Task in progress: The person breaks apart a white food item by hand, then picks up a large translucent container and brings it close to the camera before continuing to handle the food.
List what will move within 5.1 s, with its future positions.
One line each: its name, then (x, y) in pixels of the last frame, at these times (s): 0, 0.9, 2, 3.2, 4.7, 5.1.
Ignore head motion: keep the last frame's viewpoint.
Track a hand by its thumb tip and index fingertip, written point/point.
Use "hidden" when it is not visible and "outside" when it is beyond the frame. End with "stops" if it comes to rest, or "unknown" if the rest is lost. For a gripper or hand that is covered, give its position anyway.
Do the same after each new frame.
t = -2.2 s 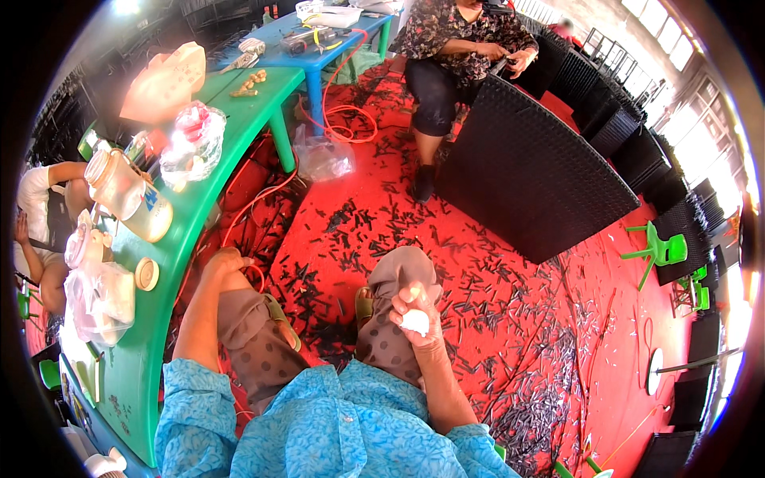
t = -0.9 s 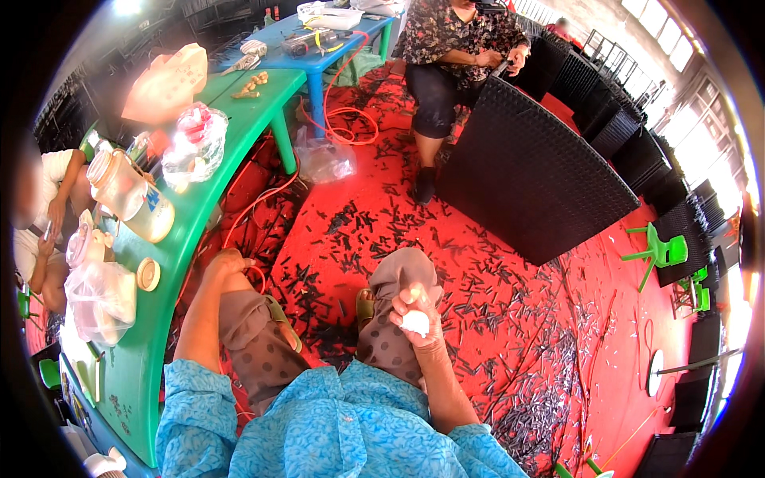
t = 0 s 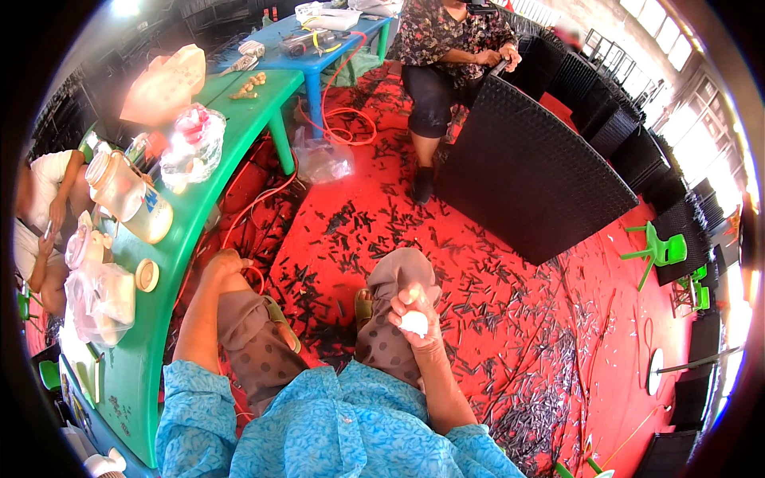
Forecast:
white steamed bun piece: (414, 323) (414, 323) (410, 335) (397, 469) (406, 309) (405, 313)
small yellowish food morsel: (412, 293) (412, 293) (420, 290) hidden (410, 270) (405, 284)
right hand: (423, 298)/(417, 290) (424, 298)/(418, 292) (432, 304)/(418, 291) outside (419, 277)/(411, 266) (413, 286)/(407, 283)

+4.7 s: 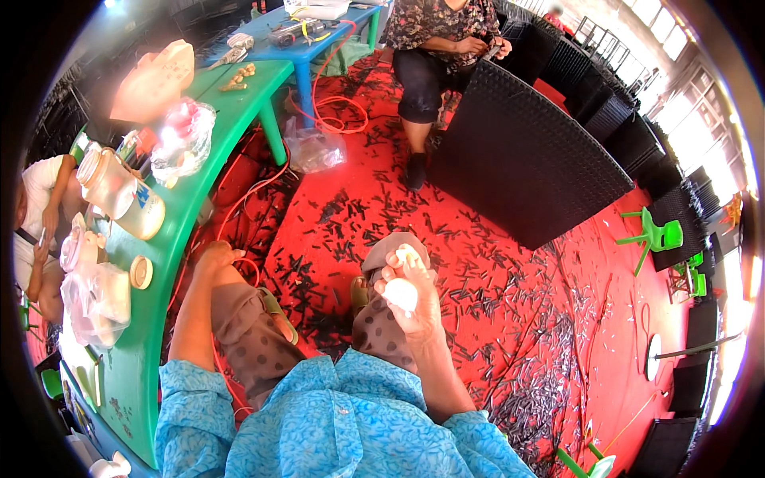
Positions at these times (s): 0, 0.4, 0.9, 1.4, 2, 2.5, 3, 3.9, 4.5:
white steamed bun piece: (400, 294) (400, 299) (402, 310) (403, 312) (404, 315) stops
small yellowish food morsel: (404, 255) (399, 269) (397, 277) (398, 280) (400, 282) stops
right hand: (413, 262)/(405, 251) (408, 271)/(401, 268) (408, 280)/(400, 278) (410, 286)/(402, 282) (411, 288)/(402, 284) (410, 288)/(401, 283) (413, 292)/(403, 285) stops

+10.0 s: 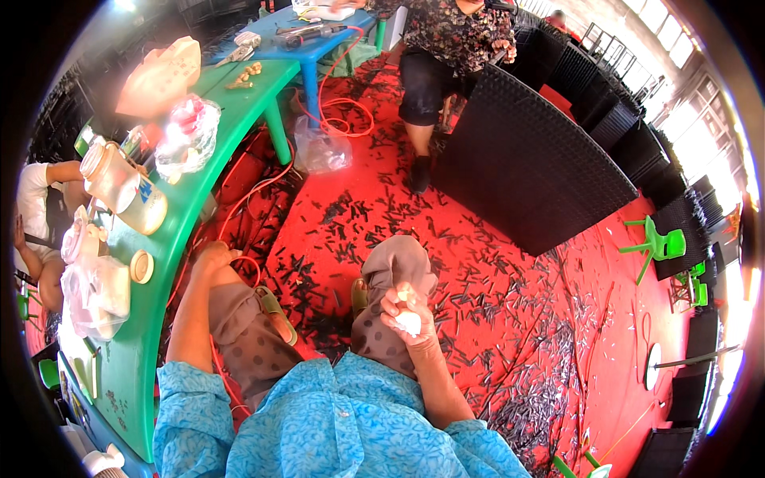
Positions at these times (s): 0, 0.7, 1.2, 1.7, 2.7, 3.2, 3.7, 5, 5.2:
white steamed bun piece: (409, 323) (408, 321) (409, 322) (410, 322) (409, 322) (408, 322) (408, 322) (411, 284) (401, 237)
small yellowish food morsel: (404, 292) (403, 290) (404, 291) (405, 291) (404, 291) (403, 291) (404, 291) (411, 245) (401, 187)

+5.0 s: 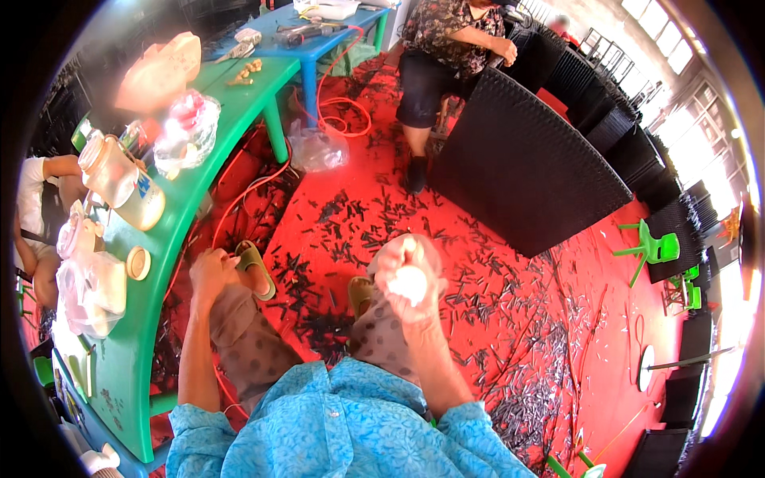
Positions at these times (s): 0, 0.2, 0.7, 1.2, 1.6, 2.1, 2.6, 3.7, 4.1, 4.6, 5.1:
white steamed bun piece: (409, 283) (401, 237) (360, 226) (366, 250) (386, 353) (277, 336) hidden (216, 245) (185, 215) (189, 206) (195, 204)
small yellowish food morsel: (409, 245) (402, 188) (354, 197) (374, 210) (451, 226) (466, 246) (474, 251) (477, 248) (467, 245) stops
left hand: (235, 259)/(224, 261) (231, 256)/(222, 257) (348, 240)/(354, 205) (364, 260)/(361, 230) (292, 351)/(306, 340) (214, 364)/(197, 334) (183, 354)/(193, 331) (226, 273)/(192, 250) (191, 247)/(166, 212) (196, 238)/(172, 200) (198, 236)/(178, 197)
right hand: (424, 247)/(410, 246) (421, 191)/(411, 189) (364, 196)/(355, 198) (383, 209)/(373, 211) (452, 225)/(454, 225) (464, 246)/(468, 246) (470, 248)/(475, 246) (473, 247)/(478, 246) (464, 244)/(469, 242) stops

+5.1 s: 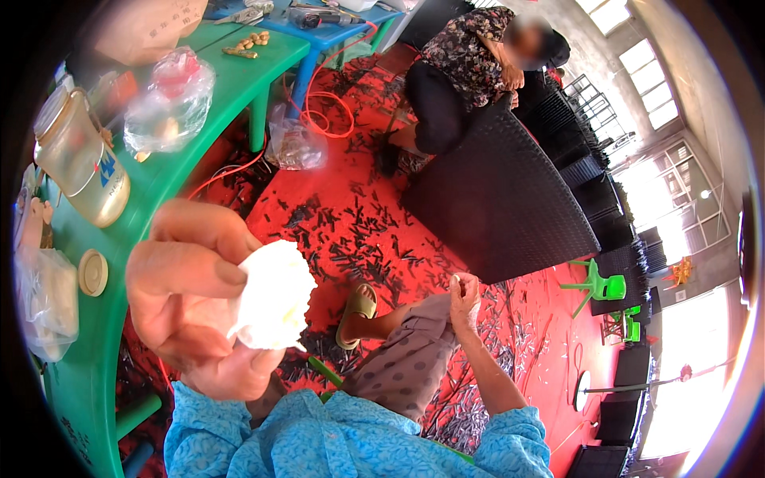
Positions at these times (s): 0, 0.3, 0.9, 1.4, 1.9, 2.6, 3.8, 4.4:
white steamed bun piece: (274, 295) (275, 287) (282, 285) (291, 286) (293, 284) (279, 286) (227, 287) (220, 291)
left hand: (300, 360)/(224, 268) (294, 352)/(223, 265) (301, 343)/(232, 261) (301, 339)/(248, 260) (298, 334)/(253, 256) (290, 330)/(235, 257) (226, 336)/(178, 245) (203, 345)/(171, 246)

